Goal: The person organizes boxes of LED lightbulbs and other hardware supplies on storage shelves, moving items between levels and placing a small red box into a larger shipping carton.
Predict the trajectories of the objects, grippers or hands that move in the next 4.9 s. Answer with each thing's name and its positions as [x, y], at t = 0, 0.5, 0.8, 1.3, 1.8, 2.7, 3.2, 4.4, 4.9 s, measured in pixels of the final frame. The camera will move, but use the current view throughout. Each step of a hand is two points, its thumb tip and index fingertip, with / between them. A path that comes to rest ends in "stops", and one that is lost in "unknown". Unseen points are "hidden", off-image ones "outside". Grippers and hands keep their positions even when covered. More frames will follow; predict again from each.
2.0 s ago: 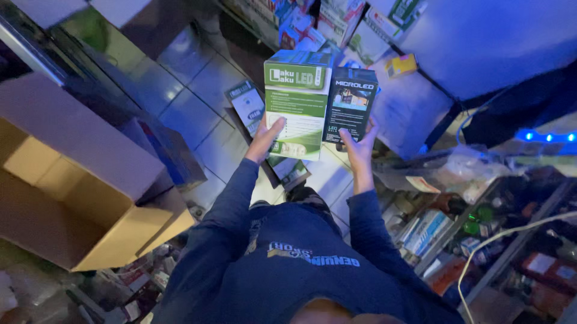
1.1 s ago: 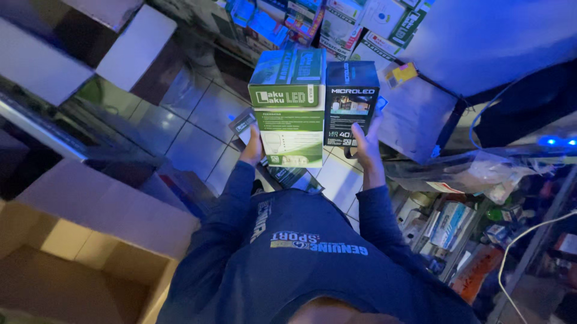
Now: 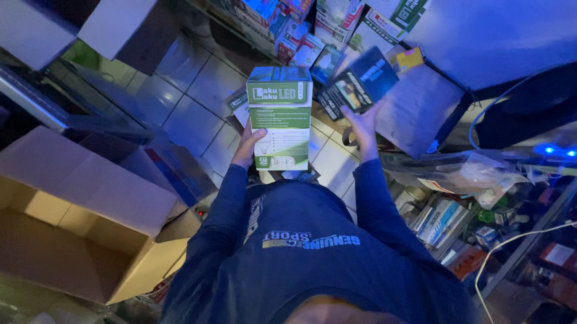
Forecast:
green and white Laku LED bulb box: [280, 117] [273, 119] [270, 117] [274, 114] [280, 93] [298, 80] [280, 89] [340, 23] [338, 13]
black Microled bulb box: [358, 84] [319, 47] [324, 38] [325, 30] [328, 16] [328, 16] [328, 20] [373, 86] [375, 91]
left hand: [263, 132]/[260, 113] [257, 131]/[251, 111] [253, 129]/[247, 110] [258, 126]/[251, 106] [260, 111]/[258, 90] [281, 110]/[264, 76] [264, 116]/[251, 89] [341, 66]/[289, 35] [349, 58]/[290, 35]
right hand: [344, 109]/[378, 93] [310, 79]/[348, 45] [313, 70]/[353, 38] [315, 64]/[349, 35] [315, 117]/[315, 91] [350, 56]/[362, 38] [321, 49]/[354, 1] [369, 101]/[407, 67] [371, 105]/[408, 71]

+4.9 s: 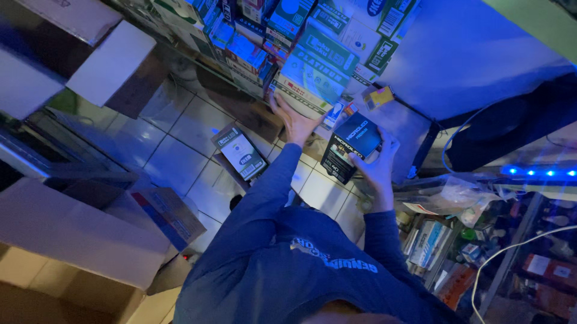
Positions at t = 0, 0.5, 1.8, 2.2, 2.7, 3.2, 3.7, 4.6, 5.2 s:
green and white Laku LED bulb box: [316, 72] [316, 73] [310, 55] stops
black Microled bulb box: [352, 146] [352, 149] [356, 54] outside outside outside outside stops
left hand: [327, 113]/[273, 94] [330, 110]/[277, 93] [310, 80]/[295, 51] [302, 9]/outside outside outside [276, 50]/[266, 27] [255, 198]/[249, 188] [268, 214]/[261, 205]
right hand: [350, 156]/[380, 127] [351, 158]/[382, 131] [365, 85]/[397, 69] [323, 37]/[367, 4] outside outside [336, 49]/[344, 35] [266, 193]/[265, 178] [267, 212]/[269, 199]

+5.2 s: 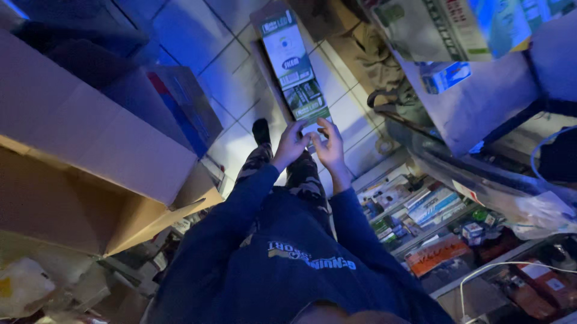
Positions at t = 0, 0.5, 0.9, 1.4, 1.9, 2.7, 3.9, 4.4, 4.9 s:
green and white Laku LED Platinum box: [286, 51] [280, 46] [277, 55] [271, 54] [272, 101] [421, 261] [468, 248] [475, 198] [477, 176]
small blue and white bulb box: [448, 77] [448, 77] [448, 77] [448, 77] [448, 77] [448, 77] [448, 77] [448, 77] [490, 133]
left hand: [309, 136]/[304, 122] [287, 96]/[276, 83] [287, 85]/[279, 78] [265, 95]/[261, 88] [243, 115]/[247, 104] [353, 248]/[370, 181] [408, 235]/[397, 197] [438, 207]/[422, 169] [449, 192]/[428, 158]
right hand: [313, 133]/[321, 119] [298, 86]/[312, 67] [290, 87]/[303, 70] [291, 100]/[294, 89] [278, 159]/[329, 120] [379, 283]/[427, 225] [451, 262]/[495, 225] [463, 199]/[498, 175] [470, 138]/[522, 115]

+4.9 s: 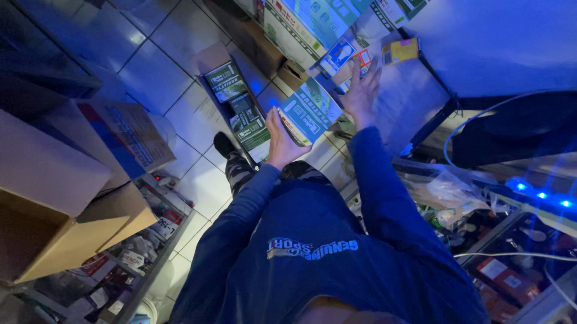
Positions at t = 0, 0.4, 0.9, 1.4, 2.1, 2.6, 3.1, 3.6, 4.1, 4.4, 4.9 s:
green and white Laku LED Platinum box: [309, 112] [312, 113] [314, 113] [307, 113] [333, 89] [353, 69] [353, 38] [366, 34] stops
small blue and white bulb box: [350, 83] [353, 80] [376, 95] [388, 91] [388, 91] [388, 91] [388, 91] [388, 91] [379, 94] [406, 90] [385, 31]
small blue and white bulb box: [337, 57] [337, 57] [337, 57] [335, 56] [372, 67] [371, 72] [370, 76] stops
small red box: [363, 59] [363, 61] [389, 81] stops
left hand: [311, 141]/[273, 108] [314, 145]/[275, 108] [315, 143]/[277, 106] [310, 145]/[270, 110] [336, 124]/[299, 84] [354, 106]/[320, 66] [356, 86]/[320, 50] [351, 69]/[325, 40] [336, 103]/[325, 83] [335, 106]/[326, 87] [330, 109]/[322, 91]
right hand: [331, 90]/[360, 57] [342, 88]/[360, 55] [362, 96]/[390, 73] [323, 72]/[345, 39] [372, 90]/[382, 72] [362, 91]/[389, 65] [365, 59]/[391, 40] [373, 87]/[409, 67] [367, 96]/[403, 74] [391, 85]/[433, 82] [361, 47]/[400, 5]

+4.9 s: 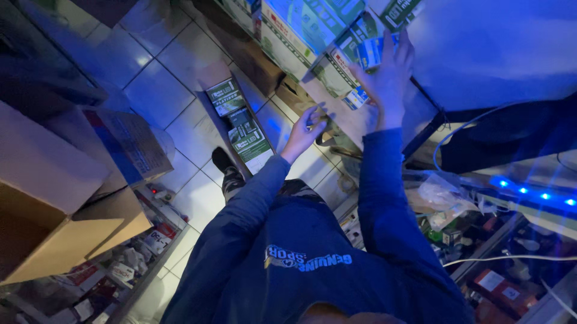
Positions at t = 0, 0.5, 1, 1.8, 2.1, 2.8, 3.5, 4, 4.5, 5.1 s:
green and white Laku LED 50-watt box: [250, 144] [250, 144] [250, 144] [250, 144] [250, 144] [250, 144] [250, 144] [272, 161] [273, 164] [269, 168]
small blue and white bulb box: [375, 52] [398, 97] [358, 129] stops
long narrow cardboard carton: [237, 121] [237, 121] [237, 121] [193, 129] [189, 126] [205, 132] [259, 136] stops
left hand: [325, 123]/[317, 106] [318, 126]/[311, 110] [315, 140]/[307, 128] [213, 170]/[206, 168] [208, 162]/[200, 158] [222, 168]/[221, 166] [250, 168]/[245, 164] [254, 162]/[257, 161] [257, 165]/[272, 168] [248, 192]/[240, 172]
right hand: [354, 66]/[388, 29] [391, 101]/[417, 103] [359, 134]/[384, 136] [246, 168]/[256, 150] [244, 169]/[245, 156] [251, 172]/[252, 160] [281, 156]/[292, 152] [268, 160]/[285, 156] [279, 164]/[288, 166] [289, 193]/[285, 182]

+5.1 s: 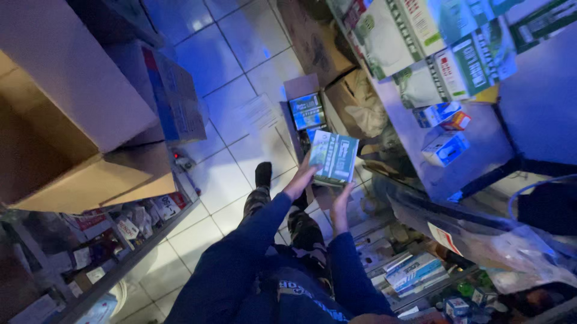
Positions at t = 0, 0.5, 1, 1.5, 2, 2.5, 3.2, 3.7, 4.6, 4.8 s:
green and white Laku LED 50-watt box: [333, 158] [332, 140] [363, 109] [438, 14] outside outside outside outside outside outside
left hand: [322, 167]/[315, 148] [303, 200]/[304, 145] [296, 194]/[306, 107] [352, 87]/[350, 19] [434, 26]/outside outside outside outside outside outside
right hand: [356, 184]/[349, 175] [391, 186]/[354, 163] [404, 177]/[388, 139] [421, 135]/[425, 99] [488, 69]/[472, 46] [502, 41]/[555, 22] outside outside outside outside

